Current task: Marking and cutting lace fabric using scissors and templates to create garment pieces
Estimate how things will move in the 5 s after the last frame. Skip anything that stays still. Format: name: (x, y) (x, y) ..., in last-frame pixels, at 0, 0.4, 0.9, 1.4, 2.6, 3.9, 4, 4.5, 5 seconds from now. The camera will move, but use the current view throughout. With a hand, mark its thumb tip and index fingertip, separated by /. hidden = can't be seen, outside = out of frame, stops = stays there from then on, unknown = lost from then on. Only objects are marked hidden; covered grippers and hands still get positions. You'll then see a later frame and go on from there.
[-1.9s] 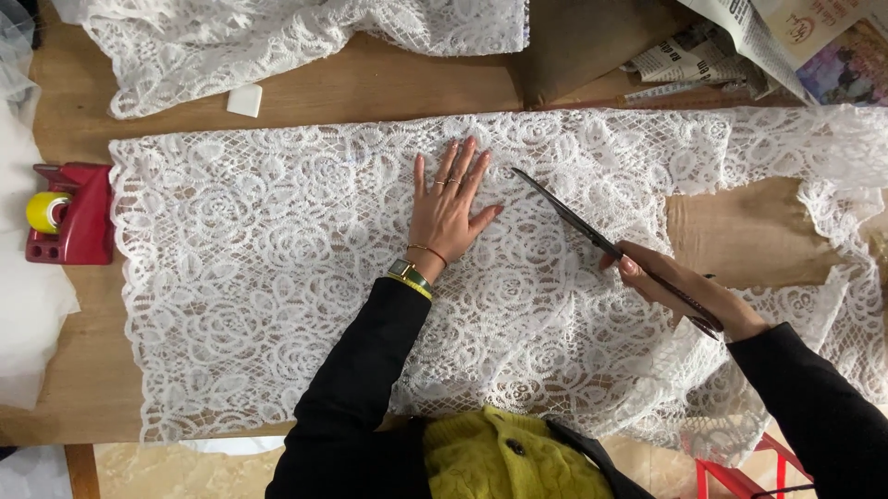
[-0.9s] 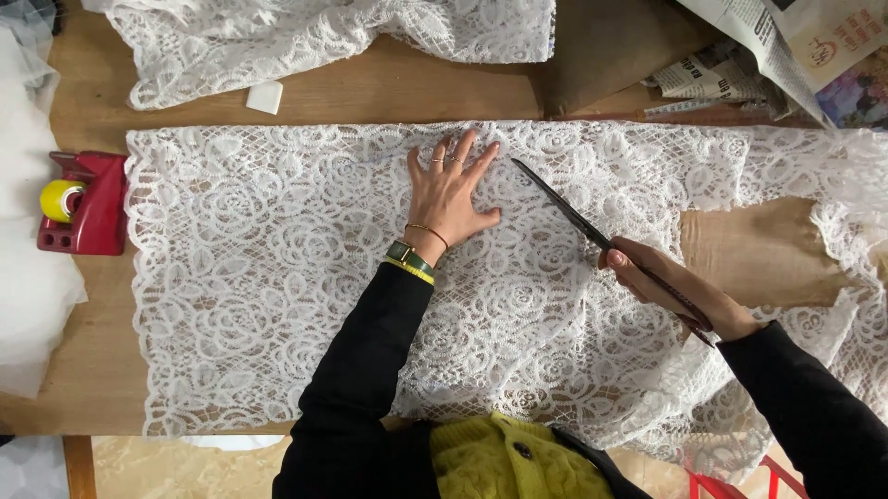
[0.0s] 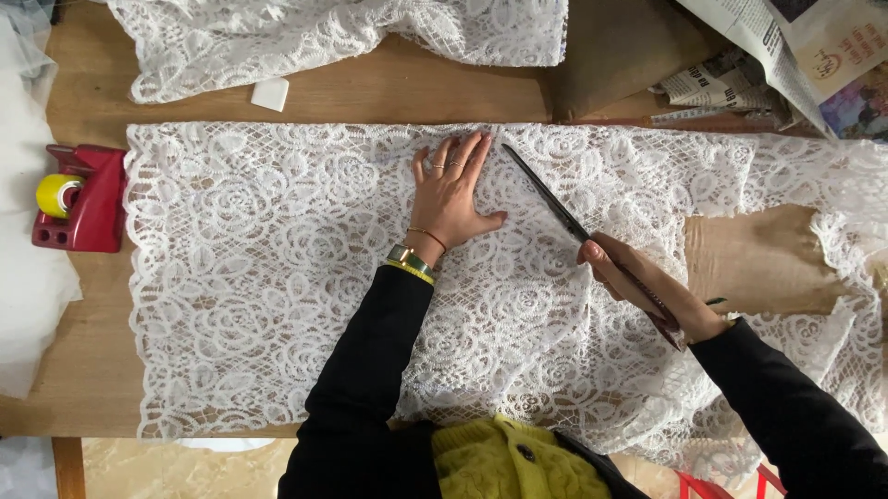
large tailor's scissors: (586, 240) (576, 236) (563, 227) (561, 231) (553, 223) (700, 242) (691, 230) (635, 201) (627, 195)
left hand: (502, 216)/(488, 137) (501, 214)/(482, 136) (499, 215)/(481, 137) (500, 214)/(481, 136) (503, 215)/(482, 137) (582, 252)/(522, 199) (577, 251)/(518, 203) stops
right hand: (586, 245)/(587, 275) (580, 240)/(577, 262) (563, 239)/(559, 252) (554, 238)/(558, 258) (550, 226)/(551, 247) (734, 241)/(691, 261) (723, 224)/(661, 232) (644, 218)/(611, 190) (625, 212)/(603, 189)

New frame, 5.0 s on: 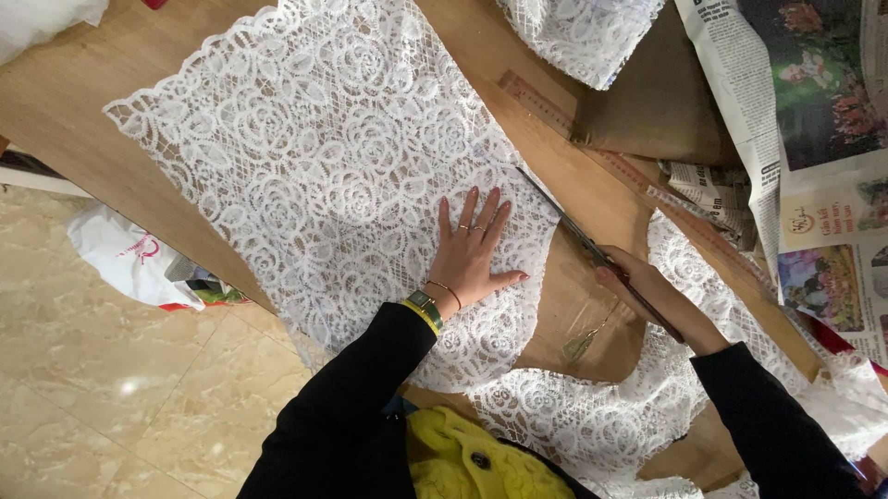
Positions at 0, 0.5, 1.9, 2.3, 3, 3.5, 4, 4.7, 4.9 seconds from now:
large tailor's scissors: (601, 256) (573, 228) (520, 171) (489, 144) (481, 130) (428, 85) (399, 58) (379, 40) (373, 36)
right hand: (589, 265)/(586, 244) (560, 237)/(557, 225) (517, 176)/(520, 187) (475, 145)/(493, 160) (464, 128)/(478, 142) (419, 93)/(442, 116) (386, 64)/(416, 91) (358, 42)/(398, 71) (353, 40)/(395, 69)

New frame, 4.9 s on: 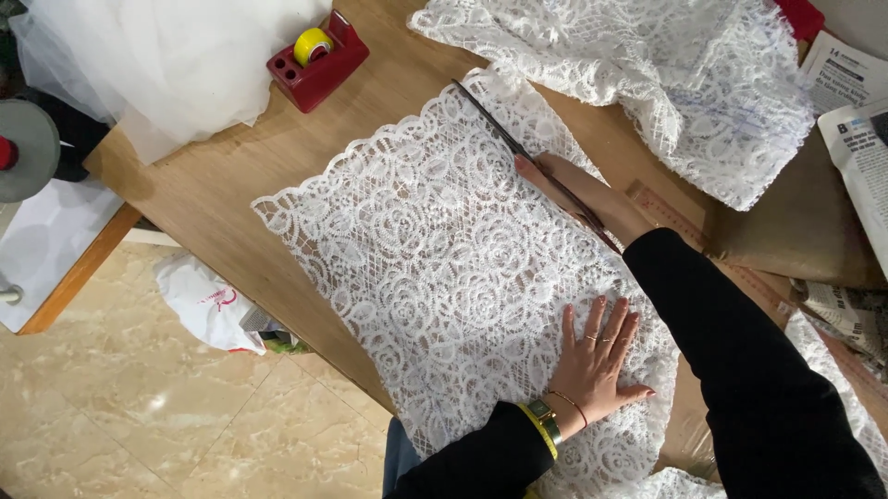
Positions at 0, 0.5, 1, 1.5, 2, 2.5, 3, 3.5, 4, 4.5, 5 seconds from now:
large tailor's scissors: (527, 157) (627, 212) outside outside outside outside outside outside outside (465, 485) (427, 454)
long pointed lace strip: (545, 133) (628, 139) (682, 223) stops
tapered scalloped lace offcut: hidden hidden hidden outside outside (441, 494) (444, 468) (439, 473) (439, 463) (426, 447) (415, 425)
left hand: (653, 393)/(636, 312) (653, 390)/(636, 312) (674, 385)/(657, 321) outside/(420, 480) outside/(440, 479) outside/(445, 450) (447, 477)/(448, 436) (439, 479)/(447, 439) (438, 479)/(448, 443) (437, 480)/(447, 447) (431, 480)/(442, 448)
right hand: (510, 162)/(542, 185) (613, 220)/(612, 239) outside outside outside outside outside outside outside (458, 490)/(463, 496) (413, 469)/(439, 453)

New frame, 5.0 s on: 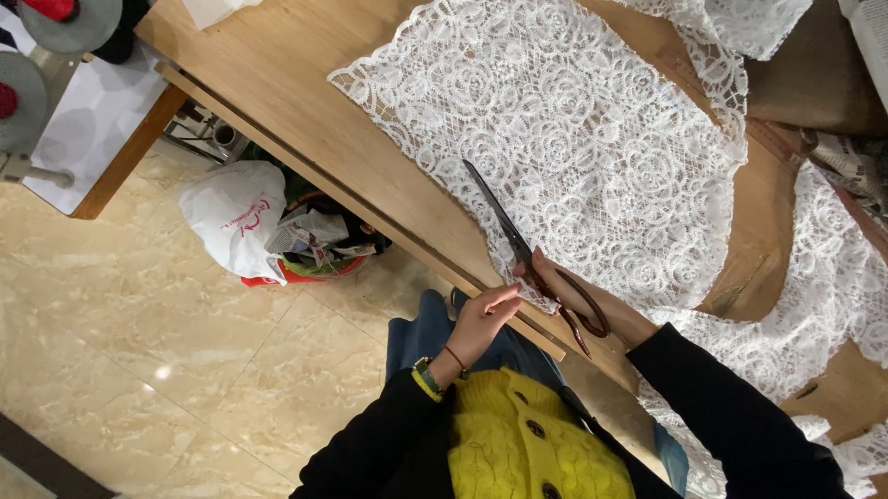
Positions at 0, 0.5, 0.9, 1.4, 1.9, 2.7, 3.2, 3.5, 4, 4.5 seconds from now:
large tailor's scissors: (527, 256) (513, 230) (502, 218) (472, 175) (454, 150) (430, 116) (509, 225) (668, 333) (810, 308) (797, 271)
large irregular lace remnant: (805, 333) (805, 333) (805, 333) (805, 333) (805, 333) (805, 333) (805, 333) (805, 333) outside outside
tapered scalloped lace offcut: (499, 256) (491, 238) (478, 226) (449, 194) (430, 173) (414, 155) (445, 117) (487, 106) (688, 163) (688, 163)
left hand: (517, 299)/(517, 284) (518, 301)/(521, 288) (517, 301)/(522, 288) (516, 301)/(523, 287) (516, 301)/(524, 289) (517, 302)/(527, 291) (468, 264)/(464, 234) (393, 152)/(344, 116) (626, 292)/(645, 249) (666, 312)/(683, 270)
right hand: (530, 251)/(527, 269) (511, 225)/(512, 261) (499, 205)/(501, 244) (471, 158)/(470, 206) (447, 132)/(455, 181) (417, 100)/(435, 150) (498, 247)/(509, 235) (641, 337)/(657, 340) (771, 306)/(791, 329) (754, 296)/(799, 280)

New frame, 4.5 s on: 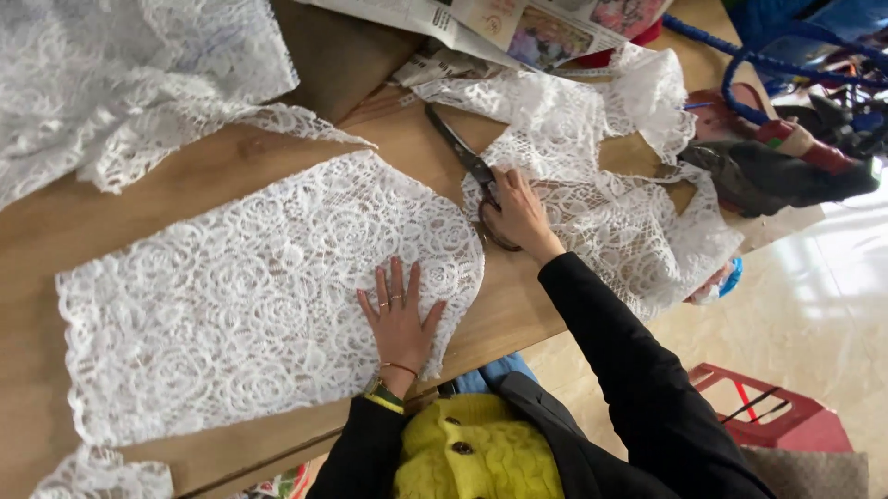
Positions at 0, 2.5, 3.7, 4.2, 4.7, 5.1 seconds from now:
blue pen: (697, 105) (623, 271) (589, 335) (543, 314) (499, 295) (420, 254)
right hand: (486, 211)/(495, 170) (590, 274)/(598, 271) (569, 325)/(566, 316) (529, 306)/(525, 299) (491, 290)/(485, 281) (432, 260)/(426, 245)

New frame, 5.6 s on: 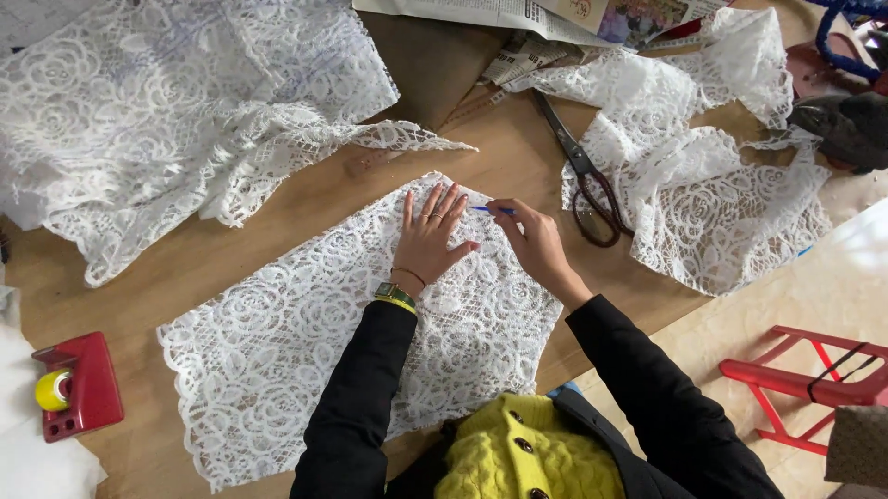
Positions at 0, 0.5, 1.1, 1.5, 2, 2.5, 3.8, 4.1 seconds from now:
blue pen: (493, 209) (493, 208) (493, 198) (545, 202) (575, 240) (499, 259) (646, 244) (641, 283)
left hand: (481, 246)/(466, 197) (480, 245)/(467, 196) (481, 245)/(468, 196) (444, 203)/(434, 168) (443, 255)/(444, 247) (445, 277)/(471, 263) (434, 227)/(452, 201) (523, 245)/(536, 223)
right hand: (496, 215)/(488, 204) (496, 213)/(490, 203) (500, 197)/(492, 195) (554, 203)/(540, 196) (587, 246)/(573, 236) (504, 263)/(497, 258) (661, 242)/(641, 239) (640, 274)/(641, 273)

